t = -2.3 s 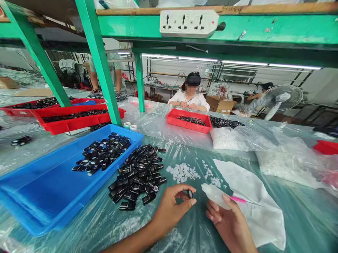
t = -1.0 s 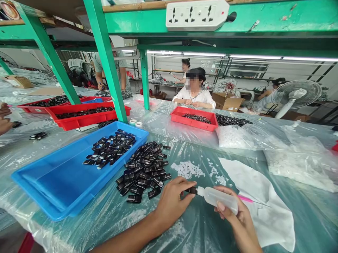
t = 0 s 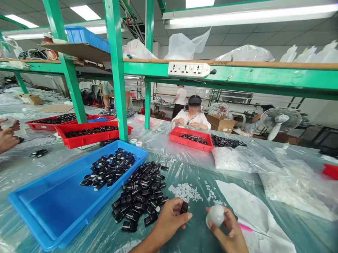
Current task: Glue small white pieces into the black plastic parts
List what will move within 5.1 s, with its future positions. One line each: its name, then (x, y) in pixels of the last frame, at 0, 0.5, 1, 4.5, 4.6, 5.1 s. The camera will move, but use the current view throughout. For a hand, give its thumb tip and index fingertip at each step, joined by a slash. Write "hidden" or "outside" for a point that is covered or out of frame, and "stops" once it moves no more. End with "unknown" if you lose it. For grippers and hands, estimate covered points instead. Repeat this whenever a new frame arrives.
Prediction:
pink-handled pick tool: (247, 229) (247, 229) (242, 227) (253, 228) (253, 232) (244, 242)
black plastic part: (184, 208) (186, 205) (191, 217) hidden (197, 222) (197, 226)
left hand: (195, 216)/(189, 213) (194, 210)/(190, 209) (198, 223)/(198, 219) unknown
right hand: (208, 217)/(214, 210) (218, 232)/(212, 201) (241, 224)/(233, 211) (246, 220)/(236, 227) (246, 223)/(234, 229) (232, 236)/(224, 245)

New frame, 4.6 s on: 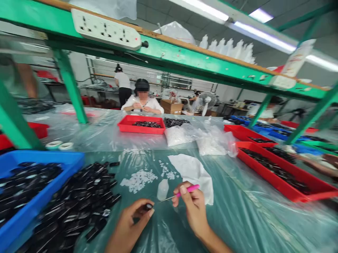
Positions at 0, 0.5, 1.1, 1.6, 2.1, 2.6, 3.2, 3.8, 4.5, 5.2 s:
pink-handled pick tool: (185, 192) (177, 205) (170, 218) (161, 240) (186, 180) (183, 186) (177, 194) stops
black plastic part: (148, 207) (148, 211) (148, 211) (148, 211) (147, 211) (157, 232) outside outside (146, 222) (145, 215)
small white piece: hidden hidden hidden hidden hidden hidden hidden hidden (146, 194) (151, 204)
left hand: (154, 211)/(154, 208) (151, 214)/(155, 209) (152, 213)/(156, 209) (150, 214)/(155, 209) (151, 215)/(155, 211) (162, 243)/(165, 233) outside outside/(174, 243) (150, 228)/(155, 219) (152, 217)/(154, 218)
right hand: (181, 187)/(175, 196) (173, 204)/(168, 214) (167, 216)/(163, 221) (162, 231)/(157, 234) (186, 180)/(184, 177) (174, 194)/(169, 186) (142, 191)/(138, 193) (142, 192)/(140, 194) (151, 200)/(148, 194) (153, 206)/(152, 199)

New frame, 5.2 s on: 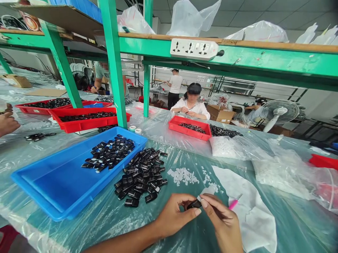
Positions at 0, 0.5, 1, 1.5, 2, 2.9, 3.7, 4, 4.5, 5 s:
black plastic part: (194, 204) (191, 202) (189, 196) (191, 196) (193, 198) (189, 200) hidden hidden hidden hidden
small white piece: (199, 198) (198, 199) (202, 195) (205, 192) (209, 189) (196, 196) hidden hidden hidden hidden
left hand: (202, 210)/(201, 213) (199, 205)/(196, 215) (196, 198)/(197, 205) (189, 185)/(197, 198) (199, 200)/(203, 201) (196, 203)/(203, 204) (150, 168)/(156, 164) (117, 159)/(121, 142) (151, 178)/(154, 175) (175, 180)/(176, 175)
right hand: (203, 202)/(200, 195) (201, 206)/(198, 196) (206, 199)/(202, 190) (223, 191)/(221, 189) (213, 197)/(209, 189) (200, 208)/(196, 196) (209, 212)/(203, 201) (206, 211)/(201, 202) (206, 210)/(201, 202) (216, 194)/(218, 184)

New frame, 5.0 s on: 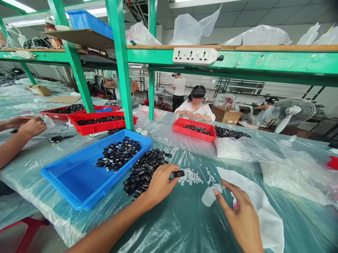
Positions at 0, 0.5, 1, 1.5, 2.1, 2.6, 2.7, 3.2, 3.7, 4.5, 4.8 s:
translucent glue bottle: (210, 195) (210, 195) (209, 196) (223, 192) (215, 193) (210, 196) stops
black plastic part: (178, 174) (186, 173) (182, 177) (191, 194) (189, 194) (188, 195) (188, 195) (188, 197) stops
left hand: (179, 178)/(180, 173) (190, 175)/(190, 163) (187, 177)/(183, 173) (194, 199)/(193, 193) (190, 198)/(194, 195) (192, 201)/(194, 195) (192, 201)/(195, 196) (193, 203)/(195, 198) stops
right hand: (218, 192)/(220, 183) (210, 202)/(214, 185) (205, 199)/(208, 193) (230, 195)/(219, 194) (222, 190)/(216, 197) (215, 191)/(214, 203) (214, 193)/(212, 199) (210, 197)/(211, 196) stops

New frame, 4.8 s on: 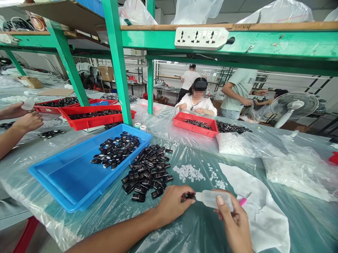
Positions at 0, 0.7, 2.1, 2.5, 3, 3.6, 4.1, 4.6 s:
left hand: (195, 201)/(197, 198) (197, 203)/(198, 195) (198, 204)/(196, 199) (200, 207)/(196, 199) (200, 208)/(195, 198) (199, 205)/(197, 199) (198, 203)/(199, 197) (196, 202)/(199, 197)
right hand: (217, 195)/(215, 194) (222, 196)/(218, 193) (216, 200)/(216, 195) (221, 197)/(219, 196) (224, 195)/(217, 193) (218, 199)/(217, 196) stops

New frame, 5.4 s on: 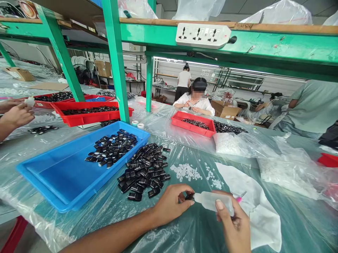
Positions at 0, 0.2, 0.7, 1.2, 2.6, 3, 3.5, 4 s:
translucent glue bottle: (214, 202) (215, 202) (220, 198) (216, 201) (222, 191) (223, 194) (217, 194) (215, 198)
left hand: (194, 202)/(197, 197) (194, 203)/(195, 197) (194, 203)/(195, 196) (195, 207)/(194, 198) (193, 204)/(197, 200) (196, 209)/(192, 204) (194, 205)/(194, 198) (196, 204)/(191, 198)
right hand: (217, 198)/(215, 196) (215, 198)/(215, 195) (226, 193)/(217, 191) (217, 198)/(216, 195) (224, 192)/(220, 183) (230, 190)/(224, 193) (222, 189)/(222, 198) (216, 191)/(214, 196)

